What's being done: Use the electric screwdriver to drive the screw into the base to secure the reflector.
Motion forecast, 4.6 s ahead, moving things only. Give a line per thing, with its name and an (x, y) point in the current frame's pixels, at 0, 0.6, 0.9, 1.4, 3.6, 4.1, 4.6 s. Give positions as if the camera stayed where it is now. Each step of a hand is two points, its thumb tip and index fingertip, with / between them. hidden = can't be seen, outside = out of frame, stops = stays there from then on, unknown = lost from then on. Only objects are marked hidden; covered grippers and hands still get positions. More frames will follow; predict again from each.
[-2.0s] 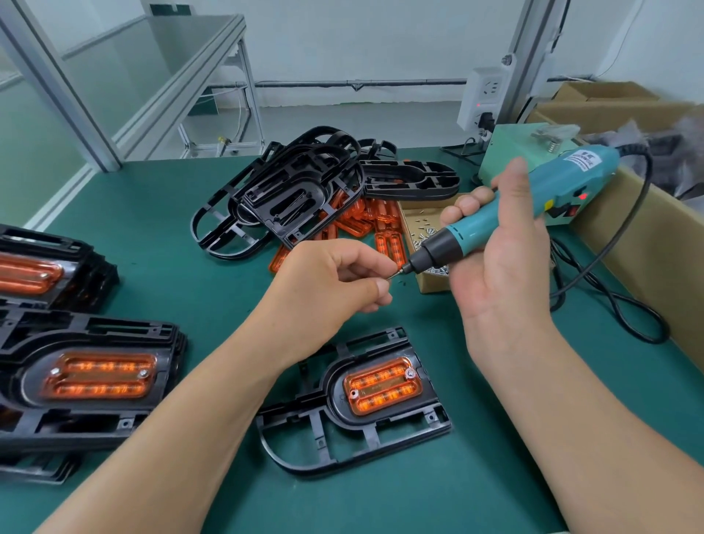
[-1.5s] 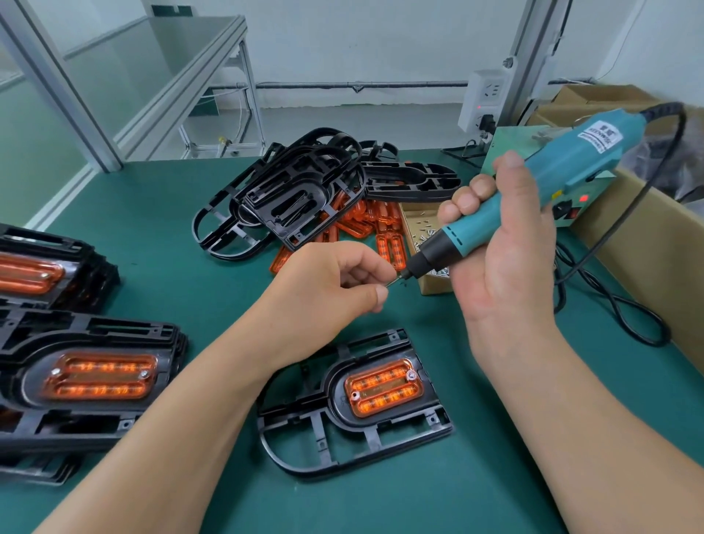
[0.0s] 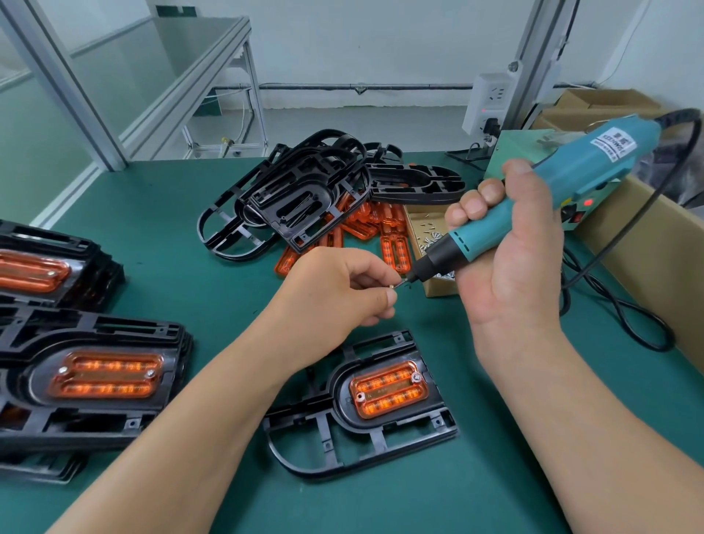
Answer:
teal electric screwdriver: (533, 195) (540, 195) (541, 196) (533, 196) hidden hidden (491, 203)
small silver screw: (394, 287) (395, 283) (399, 282) (399, 287) hidden hidden (361, 396)

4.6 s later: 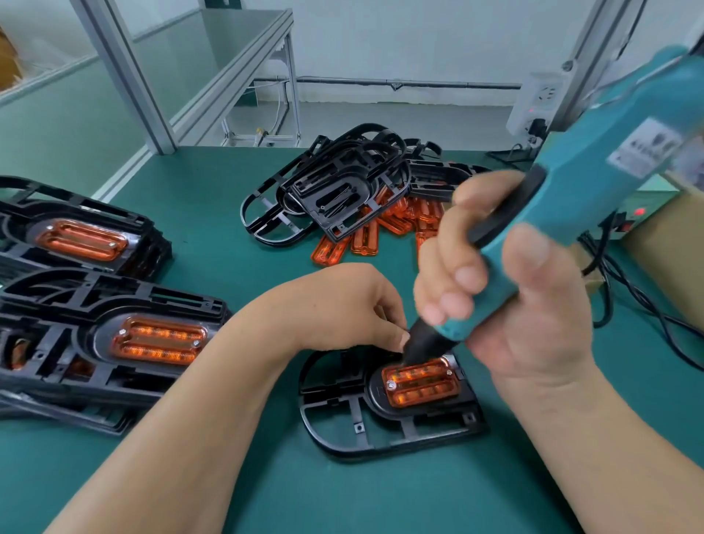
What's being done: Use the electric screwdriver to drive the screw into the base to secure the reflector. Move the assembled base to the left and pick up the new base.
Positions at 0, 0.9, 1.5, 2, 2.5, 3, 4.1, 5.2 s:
teal electric screwdriver: (561, 198) (598, 194) (633, 204) (665, 209) (668, 210) (638, 213) (615, 204) (616, 207)
black base with fitted orange reflector: (393, 397) (392, 395) (389, 316) (472, 271) (461, 244) (297, 114) (158, 186) (162, 198)
left hand: (404, 337)/(393, 343) (413, 355)/(405, 338) (411, 300)/(404, 272) (381, 276)/(429, 281) (379, 251)/(413, 253) (276, 106)/(276, 57) (158, 165)/(192, 174) (349, 152)/(338, 158)
right hand: (483, 229)/(433, 202) (577, 161)/(557, 164) (649, 154)/(625, 168) (677, 162)/(656, 175) (680, 164)/(661, 177) (641, 169)/(632, 180) (607, 169)/(601, 171) (604, 166)/(599, 169)

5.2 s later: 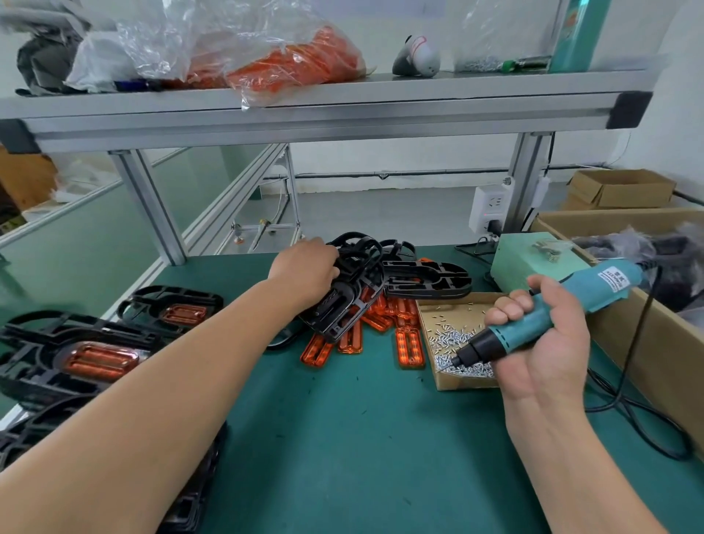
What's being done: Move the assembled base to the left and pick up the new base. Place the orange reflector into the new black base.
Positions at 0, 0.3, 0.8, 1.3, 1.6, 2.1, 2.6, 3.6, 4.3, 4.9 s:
black plastic base: (343, 295) (345, 303) (341, 332) (389, 459) (387, 502) (386, 514) stops
orange reflector: (409, 347) (409, 347) (409, 347) (409, 347) (409, 347) (409, 347) (414, 351) (404, 459) (416, 464) (417, 496)
left hand: (332, 263)/(324, 268) (328, 270)/(326, 263) (331, 313)/(331, 273) (326, 444)/(313, 416) (321, 495)/(315, 457) (381, 377)/(365, 365) (424, 335)/(397, 336) (389, 436)/(417, 421) (407, 492)/(432, 437) (418, 485)/(434, 424)

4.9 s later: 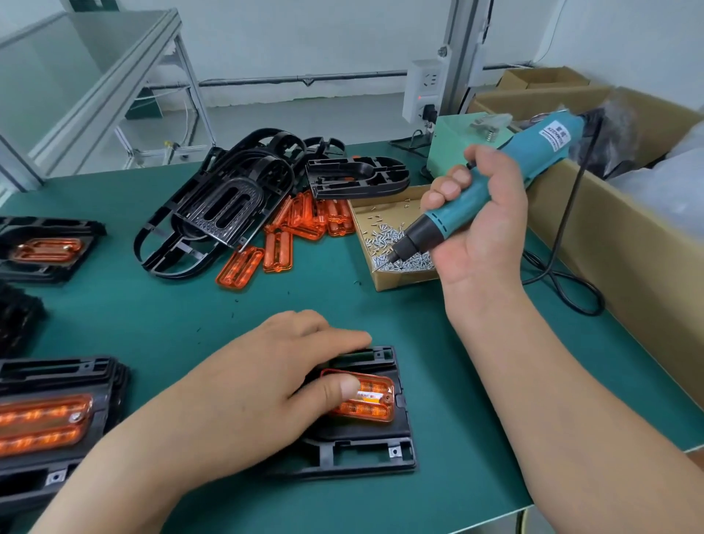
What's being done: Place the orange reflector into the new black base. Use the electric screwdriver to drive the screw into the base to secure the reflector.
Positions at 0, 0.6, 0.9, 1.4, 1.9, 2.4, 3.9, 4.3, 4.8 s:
teal electric screwdriver: (486, 185) (476, 191) (474, 190) (492, 199) (498, 197) (498, 195) (456, 192) (469, 184) (463, 183)
black plastic base: (333, 416) (333, 416) (333, 416) (328, 409) (322, 407) stops
orange reflector: (359, 395) (353, 418) (352, 418) (353, 396) stops
small silver screw: hidden hidden hidden hidden hidden hidden (310, 269) (344, 291) (346, 288)
left hand: (357, 385)/(373, 322) (353, 405)/(364, 332) (356, 401)/(366, 347) (356, 370)/(355, 338) (384, 226)/(386, 224) (390, 249)/(383, 250) (305, 271)/(305, 268) (338, 294)/(336, 297) (335, 295)/(346, 297)
right hand: (463, 155)/(464, 159) (461, 153)/(453, 166) (458, 156)/(448, 168) (490, 155)/(478, 177) (493, 157)/(484, 175) (490, 160)/(483, 174) (434, 160)/(426, 171) (471, 136)/(449, 153) (448, 143)/(431, 158)

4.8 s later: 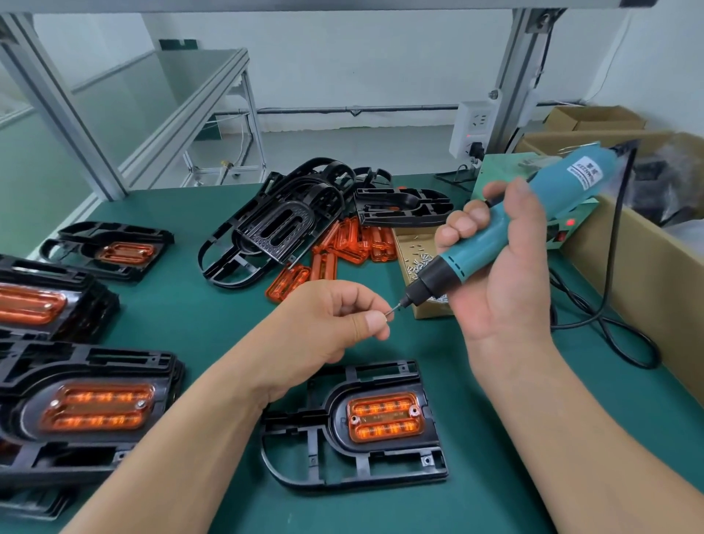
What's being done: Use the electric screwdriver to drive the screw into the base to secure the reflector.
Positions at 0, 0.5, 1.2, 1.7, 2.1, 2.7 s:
teal electric screwdriver: (513, 222) (514, 220) (511, 220) (512, 219) (507, 221) (463, 241)
small silver screw: (389, 313) (388, 313) (386, 312) (386, 312) (387, 312) (368, 362)
left hand: (379, 318)/(388, 321) (375, 316)/(384, 328) (380, 323)/(389, 320) (376, 315)/(388, 309) (378, 319)/(385, 308) (368, 298)/(376, 320)
right hand: (500, 184)/(482, 197) (494, 187)/(482, 196) (486, 188)/(477, 197) (490, 188)/(481, 197) (481, 192)/(476, 203) (438, 213)/(430, 224)

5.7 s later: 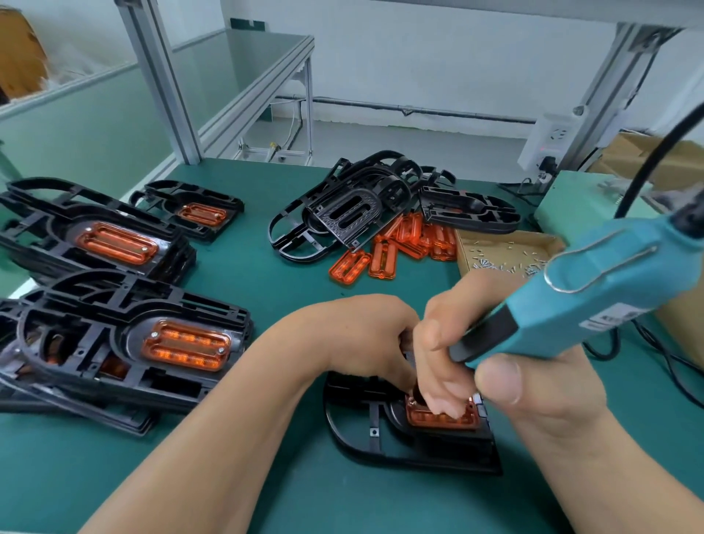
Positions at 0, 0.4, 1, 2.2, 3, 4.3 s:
small silver screw: hidden hidden hidden (452, 316) (455, 326) (477, 387)
left hand: (408, 374)/(397, 364) (435, 357)/(410, 350) (426, 294)/(421, 294) (449, 324)/(454, 314) (453, 333)/(449, 305) (428, 383)/(439, 346)

